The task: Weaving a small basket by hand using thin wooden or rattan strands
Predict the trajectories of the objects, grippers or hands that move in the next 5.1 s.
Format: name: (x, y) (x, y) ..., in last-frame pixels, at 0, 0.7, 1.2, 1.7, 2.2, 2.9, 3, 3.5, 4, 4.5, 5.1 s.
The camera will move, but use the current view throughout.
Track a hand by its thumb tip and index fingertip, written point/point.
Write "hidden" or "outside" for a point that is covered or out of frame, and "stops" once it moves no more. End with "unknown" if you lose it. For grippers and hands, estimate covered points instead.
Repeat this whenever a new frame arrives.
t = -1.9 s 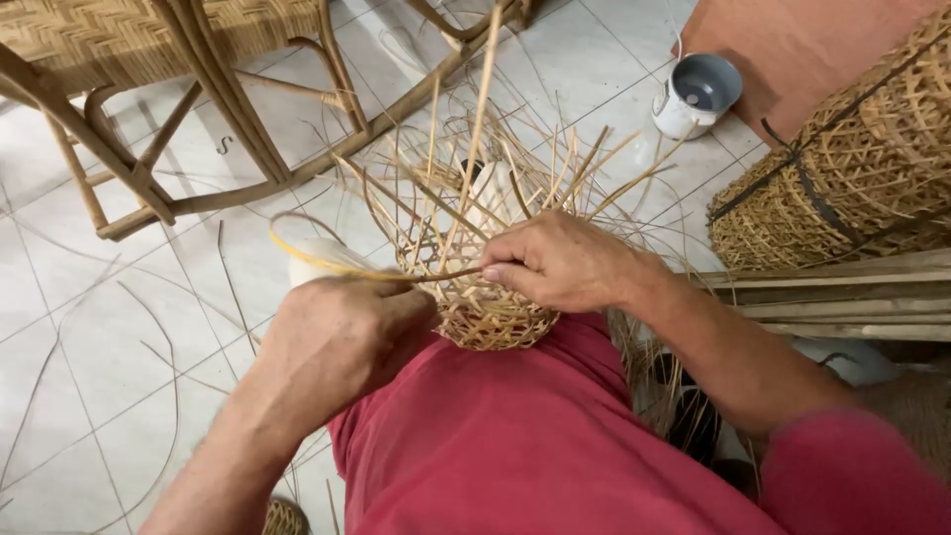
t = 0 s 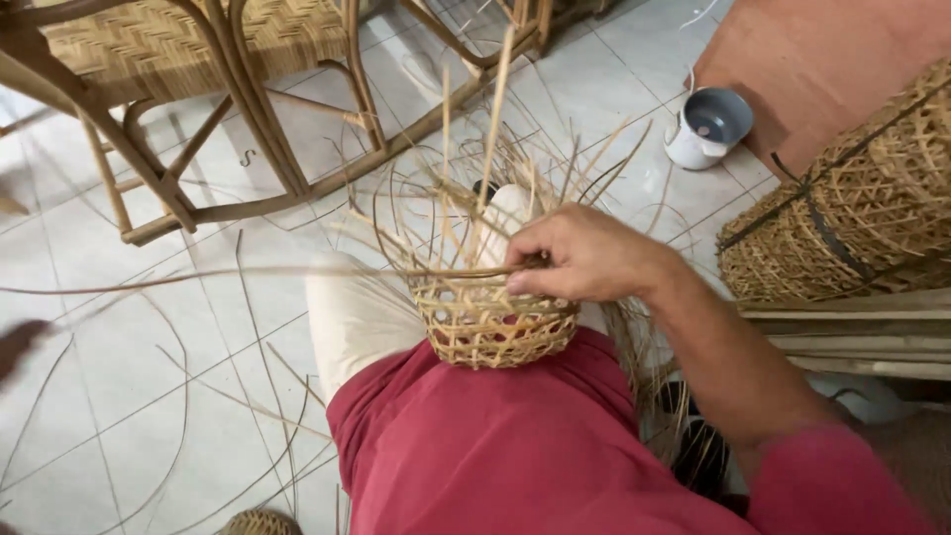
long yellow rattan strand: (223, 272) (237, 306) (234, 267) (244, 293) (243, 299) (273, 333) (273, 333) (277, 333) (264, 315) (253, 292) (278, 326)
right hand: (511, 284)/(518, 286) (491, 301)/(497, 297) (497, 267)/(492, 290) (503, 288)/(503, 306) (504, 284)/(511, 304) (504, 295)/(529, 288) (503, 300)/(529, 291) (503, 301)/(526, 298) (504, 294)/(531, 292) (508, 294)/(530, 296) (501, 286)/(523, 296)

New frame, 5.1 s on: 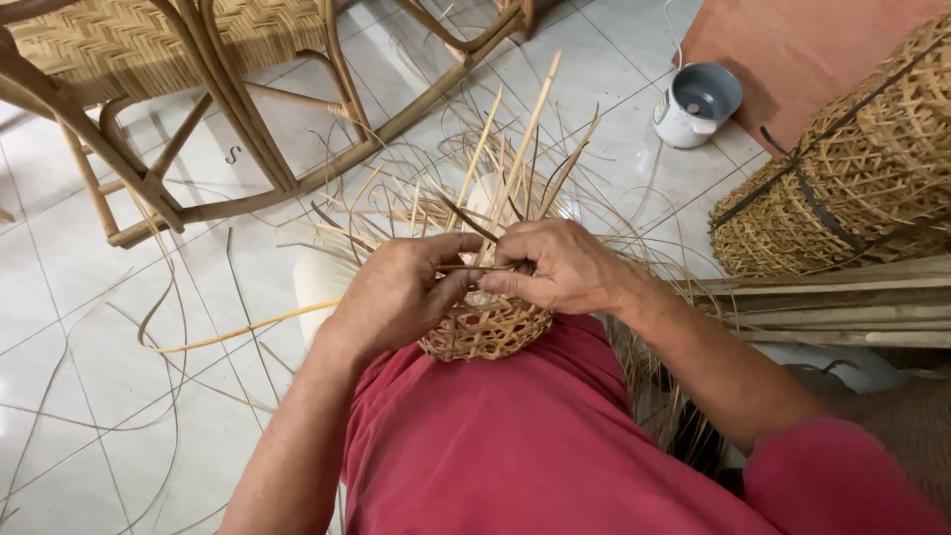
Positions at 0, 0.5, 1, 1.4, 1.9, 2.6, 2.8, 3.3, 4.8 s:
long yellow rattan strand: (260, 324) (273, 326) (284, 318) (270, 314) (273, 316) (276, 326) (277, 324) (292, 340) (287, 281)
left hand: (470, 270)/(485, 250) (480, 284)/(476, 279) (481, 287)/(482, 274) (475, 288)/(483, 267) (463, 289)/(487, 266) (470, 291)/(487, 276) (473, 280)/(484, 272) (477, 282)/(488, 274) (429, 309)/(449, 278)
right hand: (485, 274)/(508, 283) (491, 260)/(522, 285) (499, 261)/(530, 288) (505, 266)/(513, 286) (503, 266)/(509, 282) (499, 251)/(496, 269) (502, 249)/(497, 268) (554, 240)/(536, 203) (506, 264)/(503, 277)

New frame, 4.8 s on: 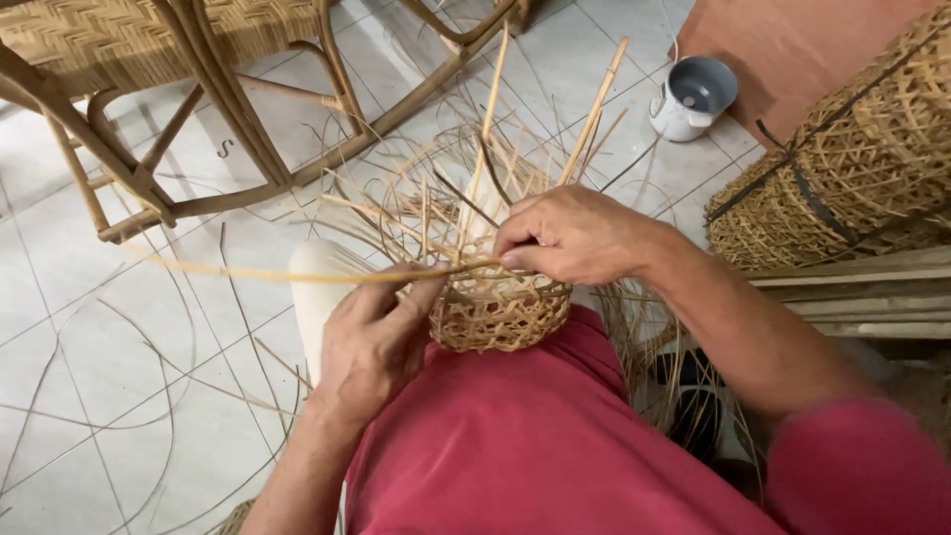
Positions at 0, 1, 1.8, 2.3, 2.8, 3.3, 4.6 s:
small unfinished rattan basket: (493, 294) (492, 296) (505, 293) stops
long yellow rattan strand: (282, 276) (307, 439) (294, 237) (302, 249) (316, 294) (300, 290) (309, 299)
left hand: (426, 303)/(447, 272) (437, 305)/(418, 311) (460, 292)/(462, 258) (463, 254)/(464, 249) (467, 268)/(470, 256) (474, 276)/(474, 269) (480, 287)/(472, 276)
right hand: (503, 258)/(500, 272) (490, 263)/(484, 271) (521, 259)/(500, 261) (519, 244)/(507, 260) (551, 207)/(508, 216) (549, 281)/(524, 247) (557, 298)/(571, 250)

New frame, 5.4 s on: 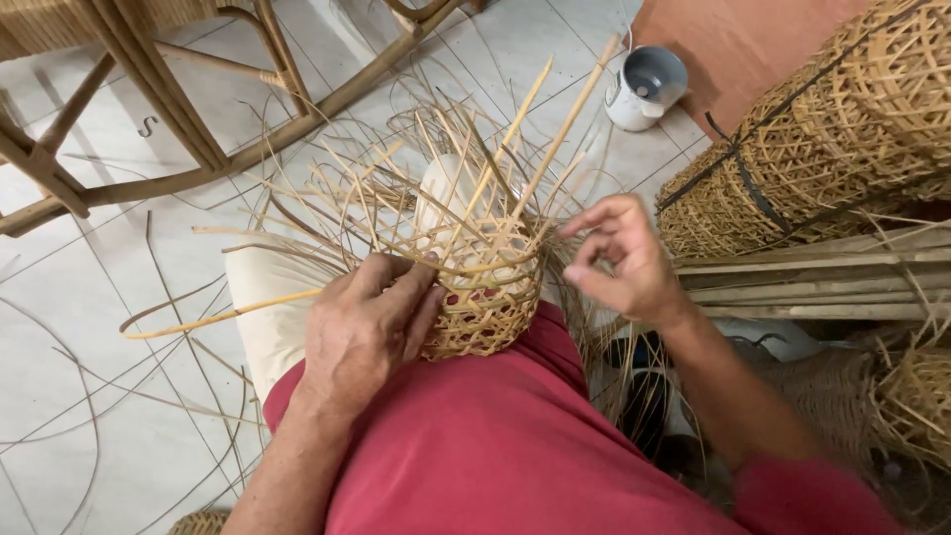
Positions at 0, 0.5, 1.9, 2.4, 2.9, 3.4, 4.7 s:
long yellow rattan strand: (238, 312) (241, 302) (244, 310) (242, 309) (236, 313) (216, 319) (220, 316)
right hand: (565, 269)/(587, 213) (533, 292)/(566, 210) (554, 286)/(569, 219) (547, 296)/(538, 268) (509, 300)/(513, 254) (489, 290)/(469, 259) (575, 285)/(585, 276)

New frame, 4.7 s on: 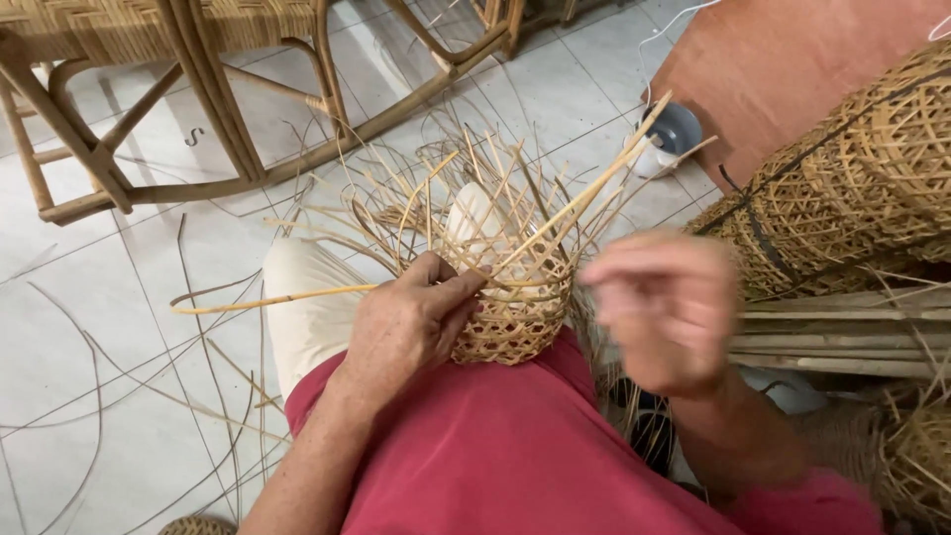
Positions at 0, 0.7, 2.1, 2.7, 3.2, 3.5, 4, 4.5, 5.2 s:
small unfinished rattan basket: (507, 300) (497, 309) (486, 310) (490, 310) (496, 310) (495, 310) (496, 310) (499, 303) (489, 313)
long yellow rattan strand: (279, 299) (277, 286) (278, 271) (283, 276) (283, 287) (285, 288) (277, 279) (266, 270) (275, 262)
left hand: (476, 300)/(482, 280) (476, 295)/(485, 281) (478, 261)/(485, 242) (470, 290)/(476, 277) (464, 290)/(479, 283) (468, 290)/(477, 283) (467, 290)/(477, 286) (471, 286)/(478, 290) (477, 291)/(467, 290)
right hand: (613, 286)/(625, 275) (503, 269)/(482, 252) (493, 281)/(494, 275) (491, 278)/(488, 272) (496, 256)/(497, 268) (501, 254)/(503, 270) (492, 284)/(496, 267) (564, 253)/(582, 219) (495, 286)/(477, 274)

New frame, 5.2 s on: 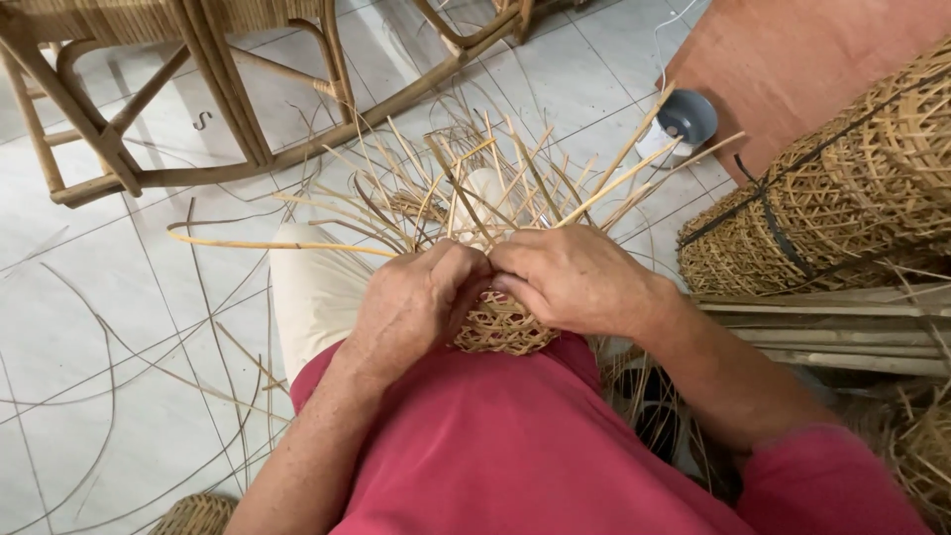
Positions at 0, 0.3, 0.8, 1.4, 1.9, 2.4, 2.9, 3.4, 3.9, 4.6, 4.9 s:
small unfinished rattan basket: (498, 300) (503, 294) (503, 295) (499, 293) (501, 284) (499, 284) (503, 286) (512, 283) (497, 299) stops
long yellow rattan strand: (282, 245) (295, 263) (283, 374) (302, 416) (318, 455) (287, 400) (271, 296) (272, 261) (259, 283) (271, 299) (273, 313)
left hand: (486, 278)/(476, 276) (458, 296)/(460, 285) (453, 267)/(477, 254) (455, 260)/(446, 263) (442, 294)/(424, 292) (354, 341)/(358, 341) (423, 368)/(423, 356) (445, 276)/(451, 254) (476, 274)/(479, 273) (492, 280)/(489, 274) (484, 277)/(485, 266)
right hand: (505, 273)/(487, 260) (495, 263)/(491, 266) (485, 259)/(482, 265) (493, 261)/(483, 260) (496, 270)/(480, 268) (502, 269)/(485, 266) (504, 270)/(493, 275) (511, 277)/(512, 286) (506, 275)/(526, 289) (507, 273)/(522, 288) (527, 276)/(507, 246)

